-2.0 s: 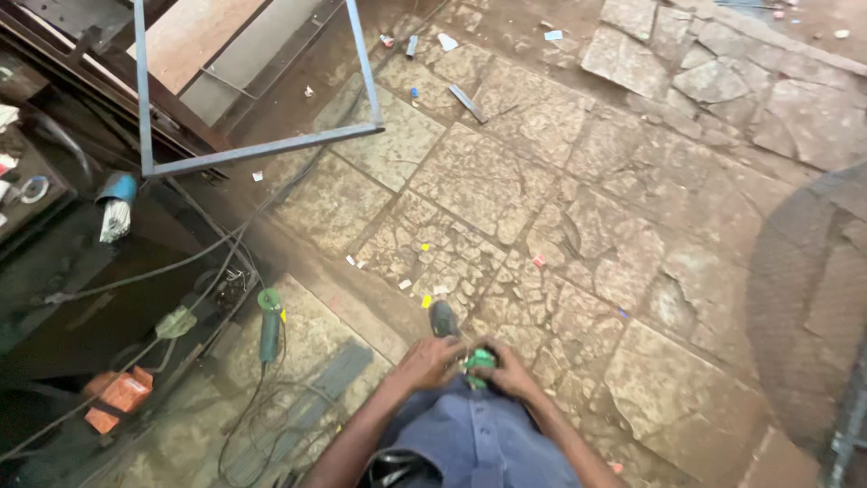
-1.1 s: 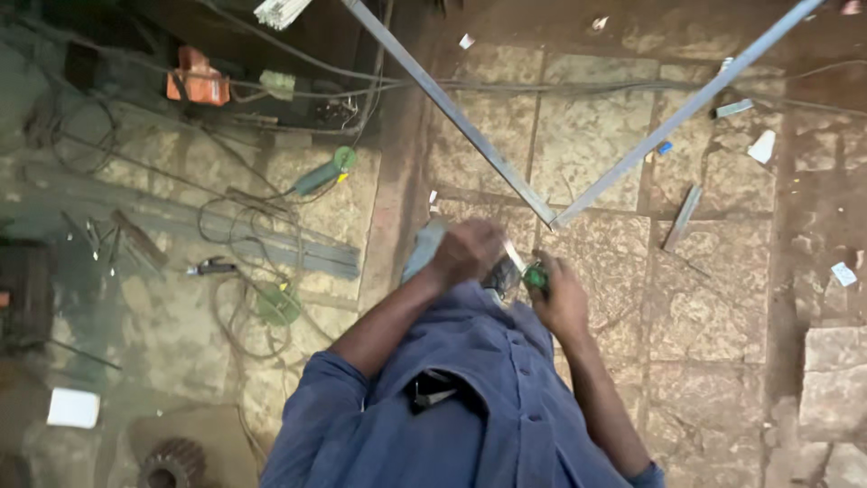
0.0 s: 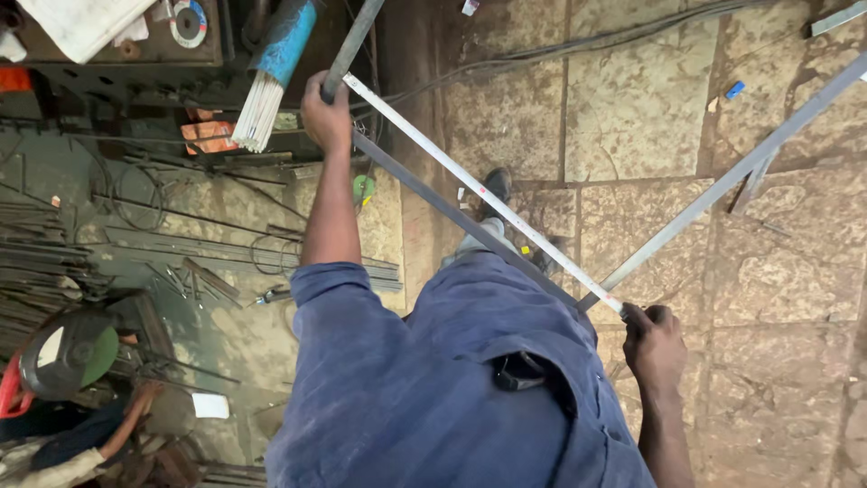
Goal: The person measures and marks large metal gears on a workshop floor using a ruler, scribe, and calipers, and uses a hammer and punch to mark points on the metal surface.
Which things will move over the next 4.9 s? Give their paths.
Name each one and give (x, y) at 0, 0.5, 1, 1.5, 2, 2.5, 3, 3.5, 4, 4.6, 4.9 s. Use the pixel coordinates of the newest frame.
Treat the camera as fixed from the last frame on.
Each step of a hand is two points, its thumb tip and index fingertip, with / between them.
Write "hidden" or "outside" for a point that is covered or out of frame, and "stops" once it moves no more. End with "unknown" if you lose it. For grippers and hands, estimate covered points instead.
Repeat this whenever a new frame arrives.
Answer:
green tape measure: (629, 313) (650, 315) (662, 311) (667, 304) (699, 286) (539, 300) (415, 372) (284, 402) hidden hidden hidden
left hand: (343, 84)/(329, 73) (344, 83)/(333, 74) (341, 85)/(330, 75) (351, 90)/(304, 73) (371, 369)/(348, 382) (434, 469)/(433, 475) outside/(399, 487) outside outside outside outside
right hand: (631, 321)/(626, 307) (640, 320)/(635, 310) (658, 319)/(646, 301) (662, 314)/(653, 293) (692, 290)/(681, 270) (543, 299)/(502, 287) (413, 374)/(387, 365) (281, 407)/(281, 403) outside outside/(221, 472) outside

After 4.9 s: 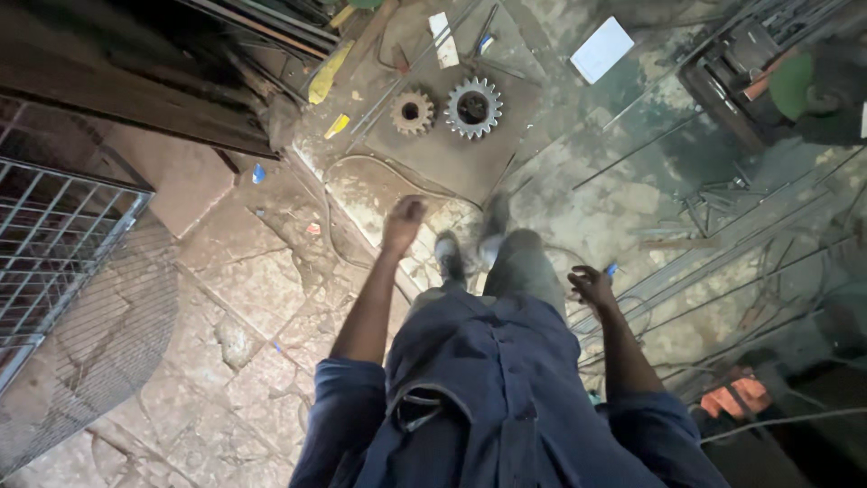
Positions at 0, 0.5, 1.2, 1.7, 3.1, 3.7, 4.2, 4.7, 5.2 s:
left hand: (424, 205)/(422, 200) (427, 162)/(423, 170) (494, 71)/(483, 84) outside outside (597, 19)/(575, 33) outside/(590, 19) (567, 6)/(546, 18) (524, 16)/(510, 27)
right hand: (563, 272)/(567, 264) (657, 175)/(653, 175) (701, 16)/(692, 27) outside outside (499, 41)/(493, 49) (471, 76)/(466, 84) outside/(438, 8) (472, 37)/(468, 43)

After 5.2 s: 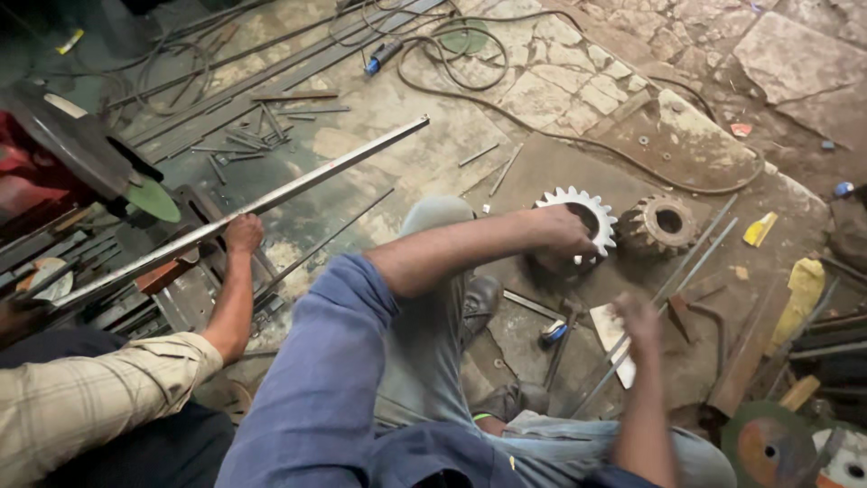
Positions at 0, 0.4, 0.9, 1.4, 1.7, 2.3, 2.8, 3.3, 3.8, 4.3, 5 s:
large silver gear: (576, 225) (579, 229) (580, 223) (575, 222) (577, 221) (565, 235) (567, 240) (570, 220) (551, 218) (558, 217) (559, 209)
left hand: (561, 274)/(584, 259) (568, 256)/(585, 231) (578, 253)/(590, 233) (536, 224)/(536, 206) (550, 238)/(559, 220) (564, 217)/(524, 204) (555, 231)/(536, 203) (561, 201)/(578, 171) (540, 210)/(534, 181) (534, 218)/(539, 192) (526, 231)/(544, 213)
right hand: (618, 290)/(615, 294) (561, 353)/(568, 341) (554, 354)/(561, 343) (552, 330)/(557, 316) (554, 333)/(560, 320) (550, 325)/(558, 313) (544, 323)/(546, 308) (536, 316)/(538, 301) (536, 307)/(539, 294) (485, 354)/(481, 339) (485, 353)/(491, 342)

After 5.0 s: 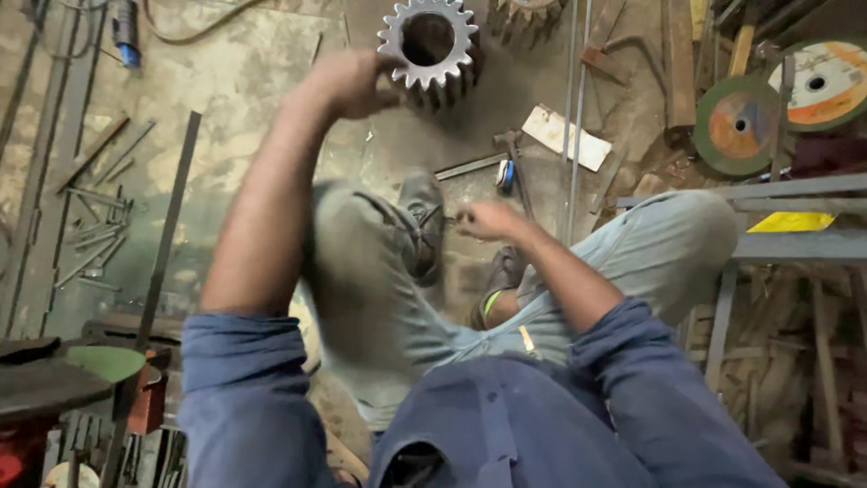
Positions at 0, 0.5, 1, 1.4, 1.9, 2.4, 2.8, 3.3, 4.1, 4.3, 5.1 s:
left hand: (396, 102)/(400, 67) (364, 133)/(353, 111) (441, 243)/(429, 239) (432, 240)/(423, 242) (425, 71)/(420, 68) (496, 157)/(497, 132) (469, 150)/(464, 129) (446, 106)/(434, 72) (439, 139)/(432, 115) (437, 142)/(433, 113) (422, 87)/(427, 64)
right hand: (463, 234)/(462, 220) (456, 255)/(458, 243) (459, 253)/(460, 246) (450, 252)/(450, 239) outside outside outside outside outside outside outside

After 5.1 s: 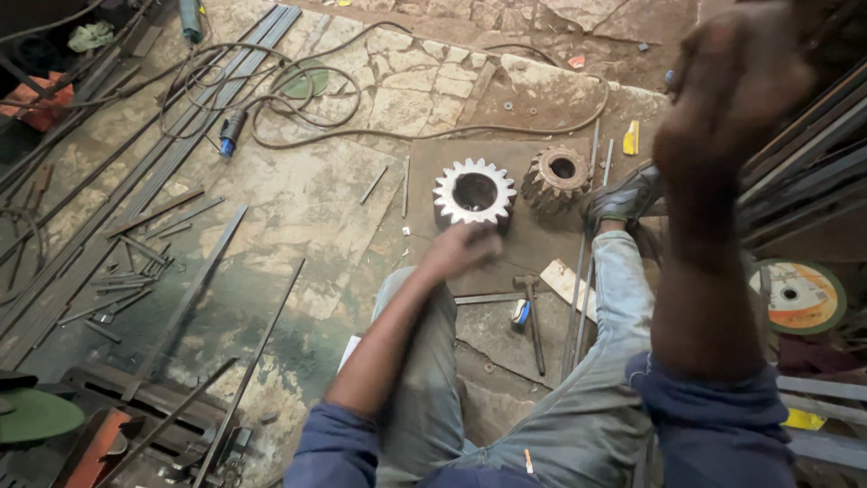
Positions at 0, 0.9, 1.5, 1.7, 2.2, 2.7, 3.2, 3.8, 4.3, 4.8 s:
flat steel strip: (191, 297) (191, 297) (191, 297) (191, 297) (191, 297) (191, 297) (209, 273) (214, 281) (241, 260) (389, 178)
left hand: (483, 237)/(487, 220) (430, 183)/(493, 168) (508, 452)/(551, 411) outside/(583, 464) (554, 456)/(562, 418) (278, 265)/(265, 259) (213, 341)/(159, 342) (214, 352)/(185, 354) (245, 320)/(230, 322) (378, 257)/(373, 275)
right hand: (723, 32)/(686, 63) (508, 242)/(502, 181) (527, 312)/(534, 312) (515, 320)/(521, 317) (514, 319)/(516, 317) (618, 293)/(621, 284) (668, 323)/(675, 314) (648, 325)/(649, 319) (640, 331)/(648, 324) (618, 353)/(639, 333)

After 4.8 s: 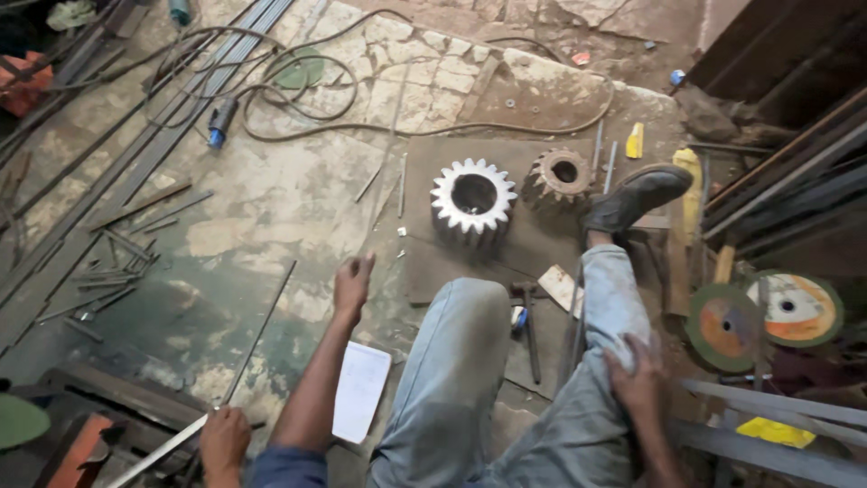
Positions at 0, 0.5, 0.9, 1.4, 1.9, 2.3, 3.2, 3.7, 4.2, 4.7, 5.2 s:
flat steel strip: (382, 176) (468, 189) (466, 198) (471, 211) (472, 209) (498, 188) (505, 173) (509, 164) (502, 179) (521, 143) (517, 189)
left hand: (370, 255)/(365, 273) (443, 241)/(430, 253) (436, 269)/(427, 293) (443, 281)/(433, 284) (445, 280)/(444, 286) (483, 230)/(492, 226) (507, 205)/(511, 196) (518, 195)/(508, 175) (506, 214)/(510, 210) (524, 215)/(529, 203) (525, 224)/(527, 222)
right hand: (607, 354)/(628, 335) (612, 372)/(636, 344) (615, 370)/(638, 343) (615, 373)/(638, 347) (618, 370)/(642, 346) (623, 368)/(644, 344) (619, 365)/(638, 345) (624, 360)/(640, 345) stops

